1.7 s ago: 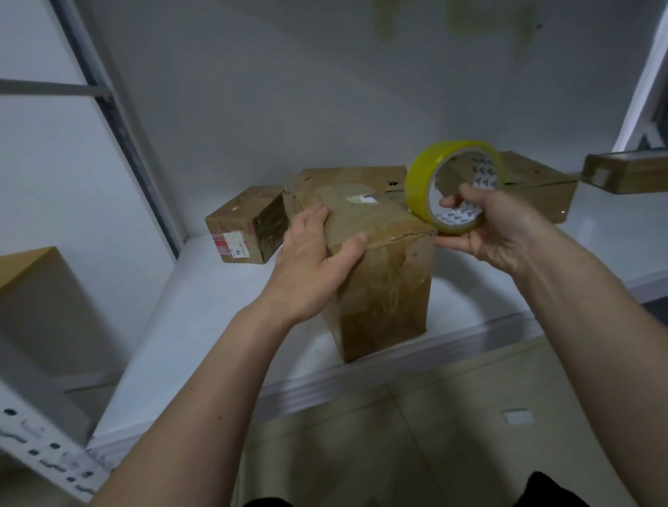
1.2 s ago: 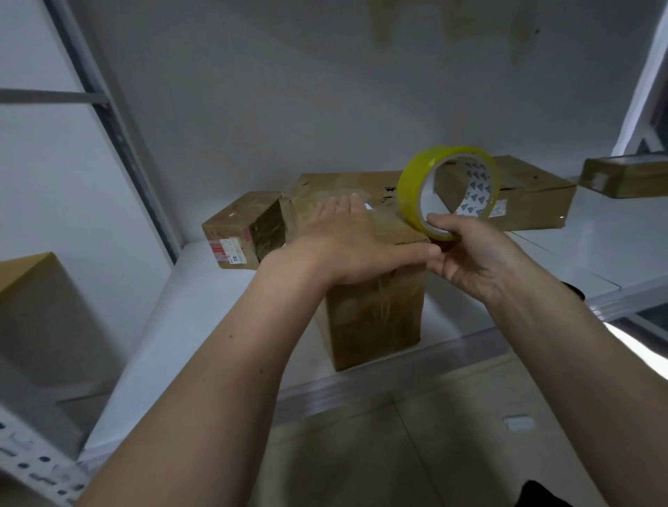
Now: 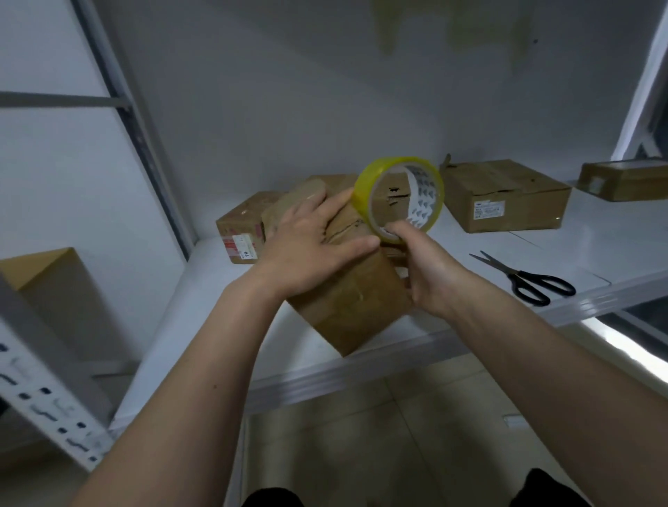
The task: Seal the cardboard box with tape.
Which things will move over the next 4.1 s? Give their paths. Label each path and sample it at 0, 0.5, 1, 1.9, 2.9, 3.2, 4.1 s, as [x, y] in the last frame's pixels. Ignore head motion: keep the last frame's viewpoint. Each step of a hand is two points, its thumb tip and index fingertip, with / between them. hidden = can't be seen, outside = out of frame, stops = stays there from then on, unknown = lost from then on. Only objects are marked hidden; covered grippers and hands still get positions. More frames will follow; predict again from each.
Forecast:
worn brown cardboard box: [339, 272] [362, 282] stops
yellow tape roll: [399, 200] [331, 219] [381, 213] [405, 206] [416, 206] [410, 206] [450, 248]
left hand: [382, 239]/[356, 180] [356, 252]/[313, 222] [349, 270]/[316, 238] [391, 271]/[320, 207] [411, 267]/[346, 200] [416, 268]/[354, 199] [419, 279]/[385, 219]
right hand: [383, 224]/[369, 243] [348, 220]/[359, 221] [399, 200]/[396, 212] [415, 198]/[410, 216] [410, 214]/[415, 218] [411, 205]/[406, 211] [440, 261]/[433, 260]

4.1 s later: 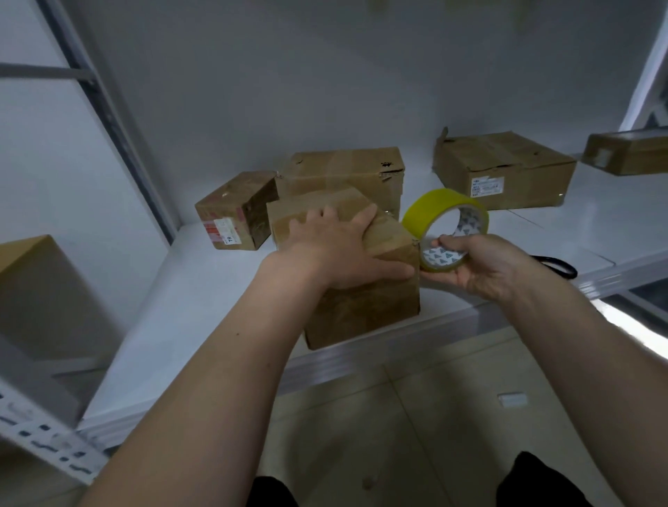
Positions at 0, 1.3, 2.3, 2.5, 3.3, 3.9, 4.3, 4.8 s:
worn brown cardboard box: [348, 268] [366, 249] [362, 255] [363, 256] [364, 255] [333, 272] [323, 278] [339, 293]
yellow tape roll: [445, 230] [334, 166] [404, 157] [418, 157] [459, 177] [407, 172] [402, 173] [387, 170]
left hand: [409, 266]/[374, 200] [381, 242]/[339, 191] [386, 229]/[357, 199] [388, 232]/[356, 202] [411, 251]/[373, 178] [418, 195]/[343, 201] [390, 176]/[363, 198] [404, 199]/[387, 211]
right hand: [433, 244]/[426, 243] [341, 129]/[354, 167] [397, 165]/[397, 177] [418, 161]/[419, 171] [448, 182]/[443, 193] [401, 191]/[395, 192] [388, 183]/[385, 187] [385, 200]/[380, 196]

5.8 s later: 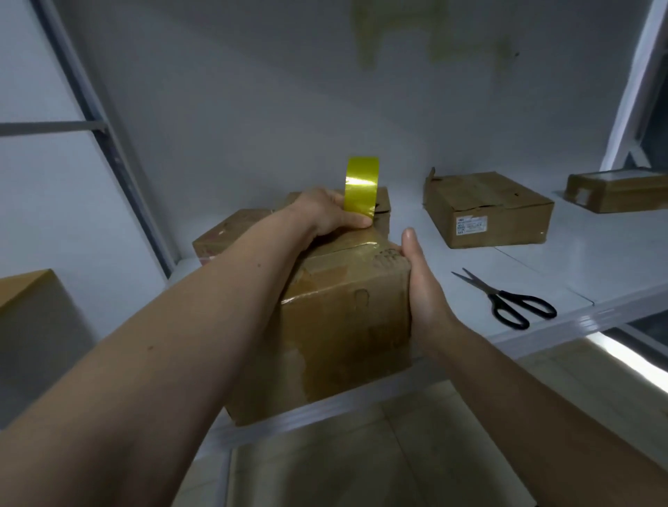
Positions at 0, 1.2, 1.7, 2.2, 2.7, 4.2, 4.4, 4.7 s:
worn brown cardboard box: [324, 319] [324, 311] [309, 296] [297, 306] [284, 318] [278, 312] [280, 313] [289, 313]
yellow tape roll: [361, 188] [362, 165] [372, 142] [441, 262] [407, 382] [368, 223] stops
left hand: [378, 223]/[368, 218] [372, 206]/[358, 197] [376, 193]/[363, 185] [393, 257]/[387, 249] [385, 338]/[374, 330] [357, 289]/[325, 284] [356, 290]/[327, 285] [373, 273]/[336, 228]
right hand: [402, 232]/[358, 248] [348, 254]/[343, 252] [364, 256]/[359, 221] unknown

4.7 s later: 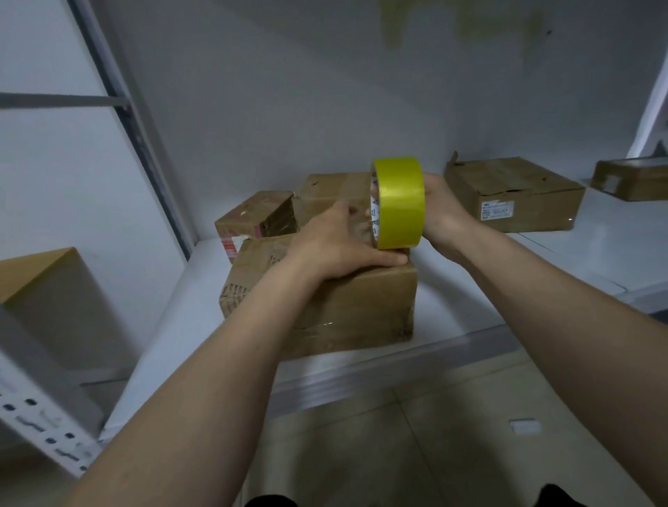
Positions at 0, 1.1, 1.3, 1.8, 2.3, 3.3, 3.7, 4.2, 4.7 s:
worn brown cardboard box: [324, 293] [341, 299] [341, 299] [341, 299] [341, 299] [341, 299] [341, 299] [341, 299] [334, 291]
yellow tape roll: [398, 203] [383, 195] [383, 193] [380, 188] [377, 193] [370, 183] [349, 174] [347, 176] [288, 161]
black-handled scissors: hidden [500, 268] [485, 278] [484, 281] [477, 262] [461, 247] [462, 253] [468, 279] [476, 294]
left hand: [408, 255]/[367, 209] [417, 244]/[395, 208] [412, 250]/[392, 209] [413, 234]/[385, 203] [410, 236]/[380, 198] [406, 225]/[378, 191] [394, 204]/[360, 178] [388, 198]/[349, 175] [334, 184]/[284, 161]
right hand: [378, 197]/[373, 194] [510, 290]/[501, 281] [493, 286]/[487, 277] [480, 293]/[503, 291] [464, 284]/[469, 280] [466, 279]/[458, 269] [459, 288]/[461, 265] [481, 301]/[496, 295] [393, 281]/[390, 257]

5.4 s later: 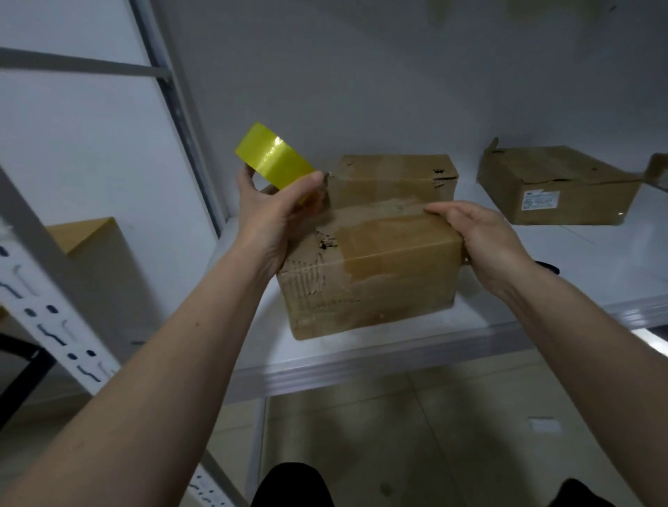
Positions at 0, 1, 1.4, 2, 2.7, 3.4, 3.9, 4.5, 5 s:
worn brown cardboard box: [367, 267] [363, 276] [377, 280] [382, 288] stops
yellow tape roll: [277, 162] [248, 185] [253, 224] [295, 171] [305, 176] [392, 153] [386, 128] [378, 149] [405, 156]
left hand: [325, 177]/[273, 158] [297, 191]/[234, 180] [294, 207]/[256, 228] [348, 174]/[299, 176] [360, 184]/[292, 178] [377, 247]/[388, 172] [356, 208]/[368, 194] [351, 205]/[356, 206] [325, 186]/[347, 209]
right hand: [443, 202]/[419, 204] [406, 238]/[457, 222] [404, 216]/[393, 208] [370, 244]/[379, 246] [394, 254]/[355, 245] [397, 142]/[389, 110] [416, 112]/[400, 67] [404, 131]/[391, 98] [438, 150]/[421, 113]

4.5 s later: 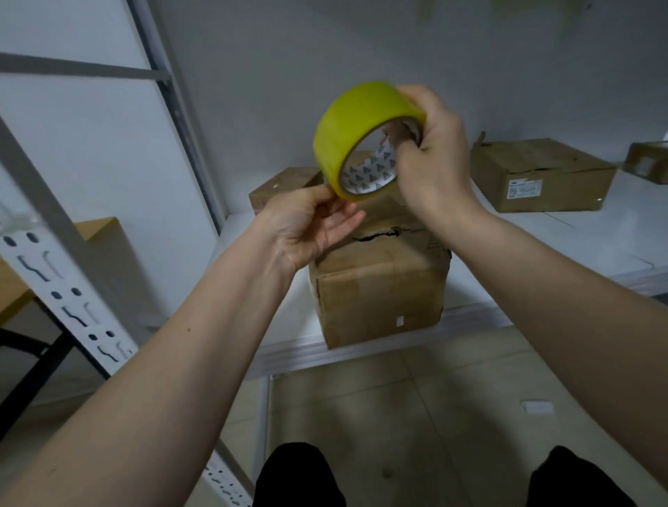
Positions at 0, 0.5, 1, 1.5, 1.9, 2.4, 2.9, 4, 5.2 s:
yellow tape roll: [369, 141] [395, 147] [416, 179] [429, 177] [437, 175] [425, 187] [422, 188] [418, 192] [462, 210]
left hand: [347, 193]/[351, 193] [323, 176]/[343, 196] [317, 206]/[325, 208] [327, 184]/[330, 204] [333, 201]/[337, 230] [334, 212]/[327, 215] [335, 226]/[313, 214] [411, 268]/[379, 219] [440, 270]/[417, 214]
right hand: [393, 124]/[381, 95] [424, 141]/[408, 109] [449, 165]/[432, 137] [445, 152]/[433, 131] [454, 150]/[440, 133] [444, 162]/[426, 143] [441, 162]/[418, 141] [427, 170]/[417, 178] [471, 192]/[464, 201]

